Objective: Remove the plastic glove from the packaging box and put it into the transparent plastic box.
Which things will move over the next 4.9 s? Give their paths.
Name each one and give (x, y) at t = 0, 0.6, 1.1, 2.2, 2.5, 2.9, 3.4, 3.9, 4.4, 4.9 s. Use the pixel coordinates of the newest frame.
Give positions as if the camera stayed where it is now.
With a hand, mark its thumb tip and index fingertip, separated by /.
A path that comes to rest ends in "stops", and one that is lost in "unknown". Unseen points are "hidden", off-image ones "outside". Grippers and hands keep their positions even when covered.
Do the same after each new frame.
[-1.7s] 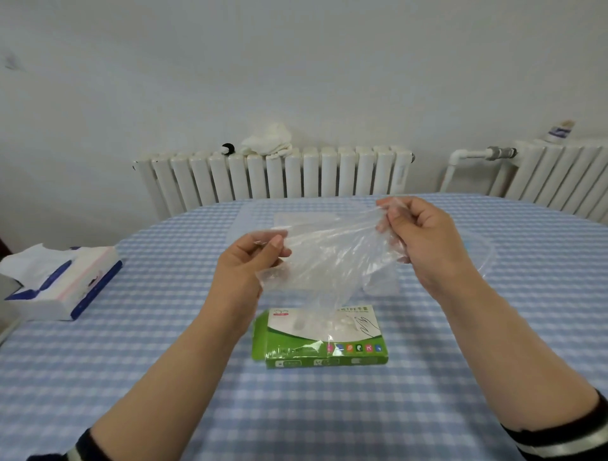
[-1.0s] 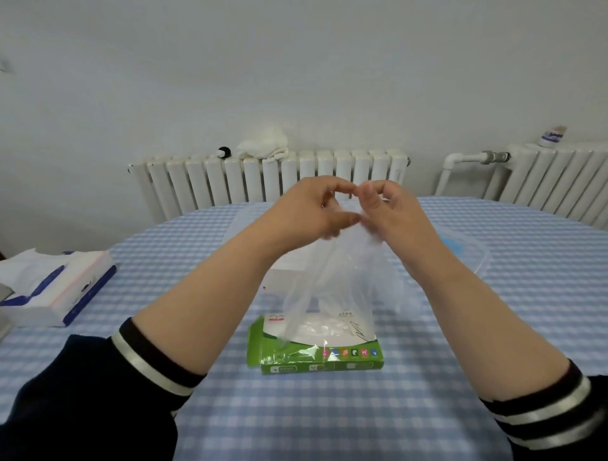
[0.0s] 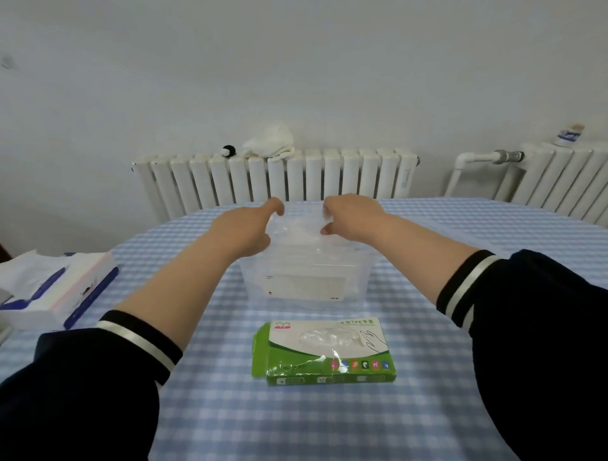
clear plastic glove: hidden hidden hidden hidden hidden (322, 339) (360, 278) (350, 279) (357, 298) (307, 245)
left hand: (261, 232)/(279, 211) (267, 261)/(259, 254) (304, 238)/(306, 235) (335, 372)/(325, 320) (335, 373)/(325, 324) (333, 373)/(326, 320) (333, 370)/(322, 315) (280, 261)/(255, 225) (369, 239)/(372, 224) (278, 187)/(271, 177)
right hand: (322, 227)/(331, 215) (324, 272)/(328, 264) (312, 234)/(314, 237) (328, 317)/(339, 328) (322, 326)/(327, 333) (329, 318)/(330, 321) (407, 228)/(399, 248) (393, 237)/(380, 262) (393, 228)/(359, 257) (345, 216)/(346, 206)

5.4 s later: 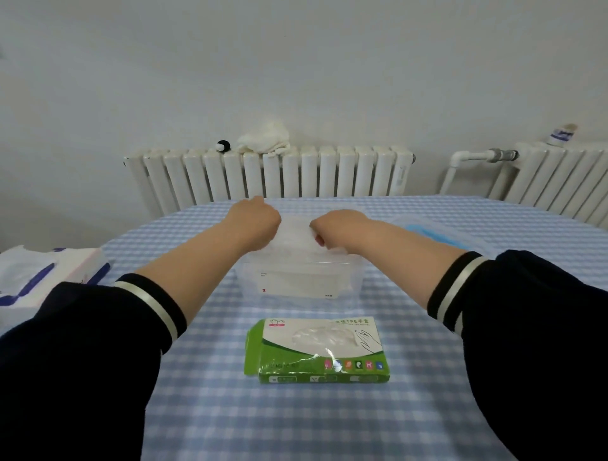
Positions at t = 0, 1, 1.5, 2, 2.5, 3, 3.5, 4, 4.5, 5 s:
clear plastic glove: hidden hidden hidden hidden hidden (317, 336) (345, 268) (343, 273) (351, 293) (304, 236)
left hand: (257, 222)/(264, 227) (264, 260)/(274, 226) (300, 249)/(297, 246) (319, 353)/(308, 309) (319, 351)/(313, 318) (320, 353)/(312, 316) (323, 356)/(316, 316) (289, 263)/(249, 235) (356, 214)/(349, 219) (267, 210)/(260, 196)
right hand: (338, 238)/(328, 241) (323, 275)/(330, 273) (308, 240)/(311, 245) (316, 336)/(314, 322) (321, 317)/(331, 327) (317, 311)/(323, 318) (384, 220)/(380, 235) (379, 241)/(375, 265) (377, 242)/(351, 275) (340, 219)/(343, 221)

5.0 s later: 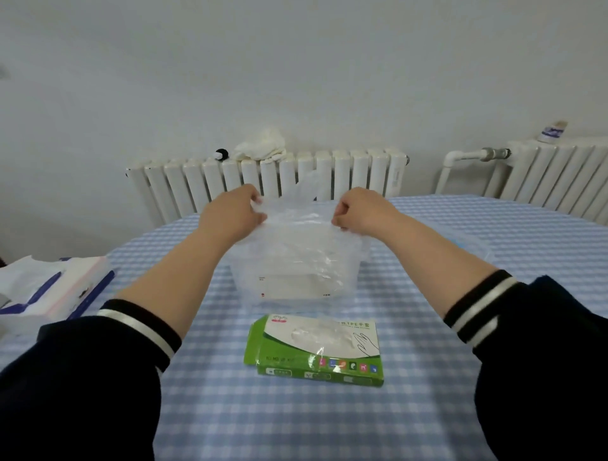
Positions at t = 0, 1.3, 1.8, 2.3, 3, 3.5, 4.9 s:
clear plastic glove: (299, 238) (292, 250) hidden hidden hidden hidden hidden
clear plastic glove: hidden hidden hidden hidden (331, 319) (336, 303) (329, 276)
left hand: (263, 214)/(256, 201) (256, 252)/(256, 244) (277, 228)/(279, 227) (326, 343)/(315, 303) (332, 351)/(318, 321) (330, 351)/(317, 322) (343, 322)/(293, 238)
right hand: (333, 220)/(336, 222) (323, 257)/(324, 252) (298, 238)/(299, 243) (318, 324)/(325, 323) (321, 298)/(321, 305) (306, 319)/(328, 266) (360, 243)/(365, 271)

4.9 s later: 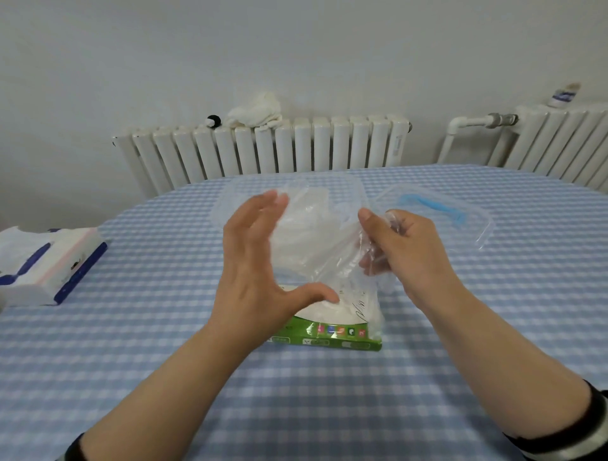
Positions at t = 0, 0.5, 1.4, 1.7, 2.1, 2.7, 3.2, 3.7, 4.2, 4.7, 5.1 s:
clear plastic glove: (328, 242) (331, 232) (284, 216) (291, 223) (291, 219) hidden hidden hidden hidden hidden hidden
clear plastic glove: hidden hidden hidden hidden hidden hidden hidden (310, 298) (318, 285) (344, 246) (318, 261)
left hand: (342, 287)/(289, 200) (302, 184)/(308, 188) (258, 199)/(261, 171) (279, 208)/(281, 183) (269, 233)/(273, 219) (316, 309)/(304, 269) (323, 321)/(308, 275) (326, 324)/(315, 286) (326, 325)/(312, 291) (332, 315)/(307, 255) (288, 222)/(323, 206)
right hand: (361, 208)/(365, 237) (339, 208)/(366, 233) (286, 238)/(296, 212) (296, 228)/(301, 223) (296, 224)/(300, 201) (312, 295)/(311, 284) (320, 293)/(333, 296) (312, 272)/(316, 278) (321, 250)/(319, 262) (384, 175)/(383, 221) (342, 203)/(352, 232)

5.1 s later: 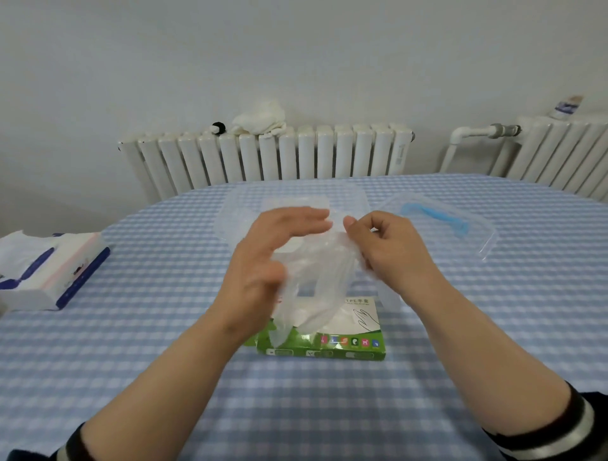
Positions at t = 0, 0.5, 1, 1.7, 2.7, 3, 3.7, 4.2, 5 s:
clear plastic glove: (321, 271) (331, 298) (312, 218) (285, 222) (289, 234) hidden hidden hidden hidden
left hand: (294, 234)/(328, 217) (350, 254)/(352, 236) (277, 154)/(290, 171) (249, 205)/(251, 177) (256, 240)/(255, 213) (274, 200)/(276, 197) (329, 324)/(320, 298) (330, 329)/(320, 307) (331, 332)/(316, 296)
right hand: (346, 214)/(356, 243) (349, 204)/(348, 251) (347, 209)/(345, 210) (288, 234)/(300, 208) (317, 240)/(307, 224) (310, 201)/(309, 206) (315, 300)/(320, 303) (311, 295)/(321, 304) (342, 211)/(344, 223)

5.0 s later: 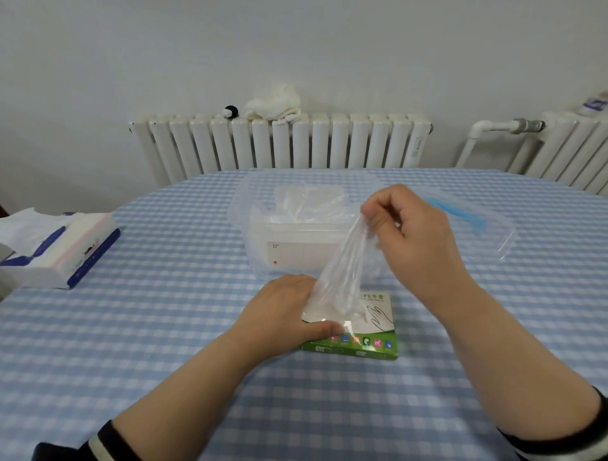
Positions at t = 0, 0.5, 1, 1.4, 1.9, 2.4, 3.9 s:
clear plastic glove: (342, 271) (374, 231) (320, 201) (306, 202) (306, 212) (304, 219) hidden
left hand: (346, 326)/(330, 288) (372, 250)/(382, 191) (314, 131)/(304, 132) (275, 174)/(267, 148) (274, 215)/(270, 214) (288, 228)/(279, 203) (304, 200)/(308, 197)
right hand: (366, 201)/(368, 214) (382, 187)/(388, 209) (357, 194)/(358, 198) (335, 195)/(345, 190) (339, 210)/(333, 190) (320, 201)/(317, 188) (333, 189)/(328, 190)

